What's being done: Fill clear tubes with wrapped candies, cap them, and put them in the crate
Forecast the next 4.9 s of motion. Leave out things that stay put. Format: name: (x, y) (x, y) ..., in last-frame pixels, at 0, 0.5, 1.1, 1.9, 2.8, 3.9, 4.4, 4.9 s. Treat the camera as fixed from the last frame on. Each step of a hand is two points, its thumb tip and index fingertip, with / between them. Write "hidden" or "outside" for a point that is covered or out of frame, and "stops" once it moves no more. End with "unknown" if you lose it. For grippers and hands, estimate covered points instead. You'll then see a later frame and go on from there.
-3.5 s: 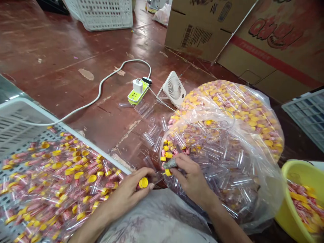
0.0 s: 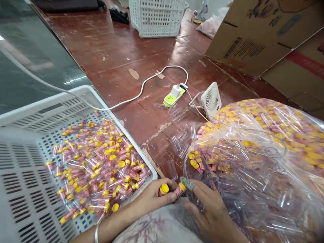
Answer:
filled tube with yellow cap: (164, 190) (143, 190) hidden hidden hidden hidden hidden hidden
clear plastic tube: (176, 193) (150, 188) hidden hidden hidden hidden hidden hidden
wrapped candy with yellow cap: (180, 189) (154, 186) hidden hidden hidden hidden hidden hidden
clear plastic tube: hidden hidden hidden (182, 180) hidden (174, 168) (178, 173) hidden
wrapped candy with yellow cap: hidden hidden hidden (197, 180) hidden (176, 166) (179, 170) hidden
clear plastic tube: hidden hidden hidden hidden hidden (184, 167) (186, 183) hidden
wrapped candy with yellow cap: hidden hidden hidden hidden hidden (199, 166) (189, 174) hidden
left hand: (181, 195)/(178, 195) (148, 193)/(152, 188) (141, 157)/(136, 156) (196, 190)/(193, 184) (199, 152)/(193, 149) (189, 173)/(190, 168) (195, 176)/(193, 177) (132, 169)/(132, 162)
right hand: (184, 198)/(183, 190) (172, 202)/(179, 173) (202, 171)/(201, 175) (201, 183)/(199, 179) (210, 165)/(209, 170) (203, 168)/(203, 165) (178, 191)/(190, 174) (202, 163)/(198, 161)

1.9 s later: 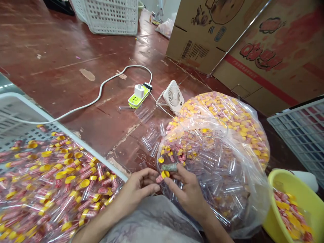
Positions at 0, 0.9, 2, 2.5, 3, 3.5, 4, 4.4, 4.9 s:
clear plastic tube: (150, 181) hidden (142, 171) (146, 174) hidden hidden hidden hidden hidden
wrapped candy with yellow cap: (163, 176) hidden (144, 168) (148, 171) hidden hidden hidden hidden hidden
clear plastic tube: hidden hidden (153, 167) (155, 181) hidden hidden hidden hidden hidden
wrapped candy with yellow cap: hidden hidden (164, 162) (157, 172) hidden hidden hidden hidden hidden
clear plastic tube: hidden hidden hidden hidden (147, 172) (146, 172) (145, 173) (147, 170) (152, 181)
wrapped candy with yellow cap: hidden hidden hidden hidden hidden hidden hidden (166, 161) (157, 181)
left hand: (163, 186)/(162, 180) (167, 148)/(162, 146) (157, 171)/(159, 166) (162, 172)/(162, 173) (98, 186)/(100, 178) (139, 170)/(145, 166) (148, 176)/(151, 169) (150, 173)/(153, 165) (159, 184)/(165, 179)
right hand: (166, 178)/(164, 175) (177, 157)/(177, 162) (167, 163)/(167, 159) (148, 192)/(157, 172) (172, 157)/(169, 156) (171, 158)/(171, 161) (161, 159)/(159, 159) (172, 159)/(172, 166) (161, 181)/(166, 184)

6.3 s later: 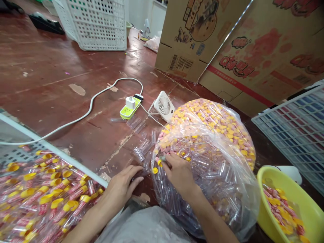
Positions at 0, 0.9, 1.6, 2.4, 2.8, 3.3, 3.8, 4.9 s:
thin fan cable: (151, 117) (151, 117) (151, 117) (151, 117) (151, 117) (151, 117) (151, 117) (147, 129)
clear plastic tube: (140, 174) (114, 208) hidden hidden hidden hidden hidden hidden
wrapped candy with yellow cap: (160, 162) (121, 208) hidden hidden hidden hidden hidden hidden
clear plastic tube: hidden hidden hidden (147, 175) (152, 180) (156, 187) hidden hidden
wrapped candy with yellow cap: hidden hidden hidden hidden (165, 177) (158, 182) hidden hidden
left hand: (142, 176)/(145, 171) (116, 211)/(122, 205) (162, 170)/(157, 168) (151, 178)/(154, 170) (160, 184)/(164, 176) (163, 185)/(166, 178) (119, 199)/(126, 198) (163, 136)/(168, 134)
right hand: (162, 162)/(165, 168) (162, 186)/(171, 191) (173, 158)/(172, 160) (168, 159)/(169, 156) (166, 177)/(175, 181) (151, 196)/(156, 185) (169, 152)/(167, 150) (163, 145)/(163, 145)

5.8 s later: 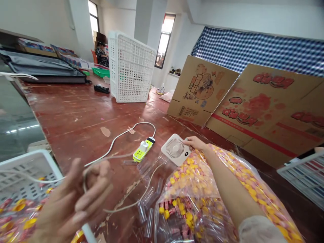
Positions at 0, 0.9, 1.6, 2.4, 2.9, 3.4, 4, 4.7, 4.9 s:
small white desk fan: (176, 148) (109, 154) (105, 165) stops
thin fan cable: (119, 209) (67, 167) (69, 171) (75, 181) stops
clear plastic tube: hidden hidden hidden hidden hidden hidden (147, 223) outside hidden
wrapped candy with yellow cap: hidden hidden hidden hidden hidden hidden (172, 216) outside hidden
left hand: (90, 160)/(106, 172) (99, 164)/(105, 161) (94, 171)/(101, 168) (111, 186)/(118, 180) (149, 205)/(153, 199) (138, 203)/(138, 201) (146, 224)/(148, 218) outside outside
right hand: (181, 141)/(184, 144) (124, 147)/(128, 151) (119, 160)/(123, 164) (156, 160)/(158, 155) (155, 175)/(155, 170) (166, 212)/(170, 211) (176, 213)/(175, 215) (158, 239)/(165, 242) (171, 208)/(170, 209)

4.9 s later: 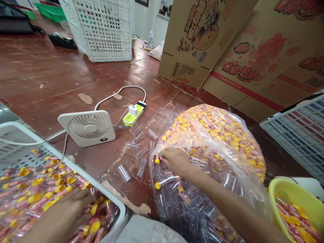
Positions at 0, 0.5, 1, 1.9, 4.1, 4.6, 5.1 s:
clear plastic tube: (125, 173) (130, 179) (138, 188) hidden hidden hidden hidden
wrapped candy with yellow cap: hidden (160, 164) (157, 184) hidden hidden hidden hidden
clear plastic tube: hidden hidden hidden hidden hidden (141, 169) (149, 183)
wrapped candy with yellow cap: hidden hidden hidden hidden hidden (158, 158) (151, 173)
left hand: (94, 205)/(101, 201) (128, 175)/(133, 173) (143, 191)/(140, 184) (92, 192)/(94, 189) (119, 177)/(120, 176) (145, 170)/(145, 167) (155, 179)/(158, 181)
right hand: (164, 158)/(164, 159) (164, 163)/(164, 166) (162, 182)/(165, 183) (167, 158)/(164, 156) (164, 151)/(161, 151) (159, 159)/(160, 156) (141, 191)/(147, 174)

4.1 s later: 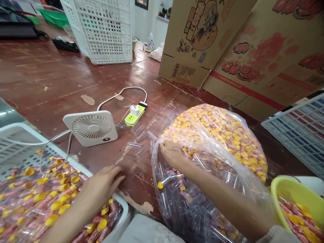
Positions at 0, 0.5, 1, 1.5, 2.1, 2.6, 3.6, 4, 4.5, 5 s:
clear plastic tube: hidden (142, 168) (151, 181) hidden hidden hidden hidden hidden hidden hidden
wrapped candy with yellow cap: hidden (159, 156) (152, 171) hidden hidden hidden hidden hidden hidden hidden
clear plastic tube: hidden hidden hidden hidden (139, 164) (153, 180) (137, 149) (143, 167) (135, 182) hidden
wrapped candy with yellow cap: hidden hidden hidden hidden (160, 154) (153, 171) (139, 146) (145, 163) (137, 178) hidden
clear plastic tube: hidden hidden hidden hidden hidden (152, 147) (147, 151) (152, 164) (146, 191) hidden
wrapped candy with yellow cap: hidden hidden hidden hidden hidden hidden (171, 148) (162, 157) (144, 179) hidden
left hand: (121, 176)/(122, 175) (147, 169)/(147, 166) (157, 177)/(160, 179) (91, 195)/(95, 193) (144, 166)/(144, 164) (157, 177)/(156, 181) (148, 150)/(146, 150) (158, 170)/(159, 168) (150, 185)/(145, 190) (97, 199)/(103, 194)
right hand: (165, 151)/(162, 150) (160, 157)/(161, 155) (143, 189)/(148, 172) (167, 152)/(164, 149) (165, 153)/(163, 155) (144, 193)/(150, 173) (167, 149)/(169, 150) (162, 155)/(168, 158) (137, 214)/(145, 181) (171, 154)/(170, 156)

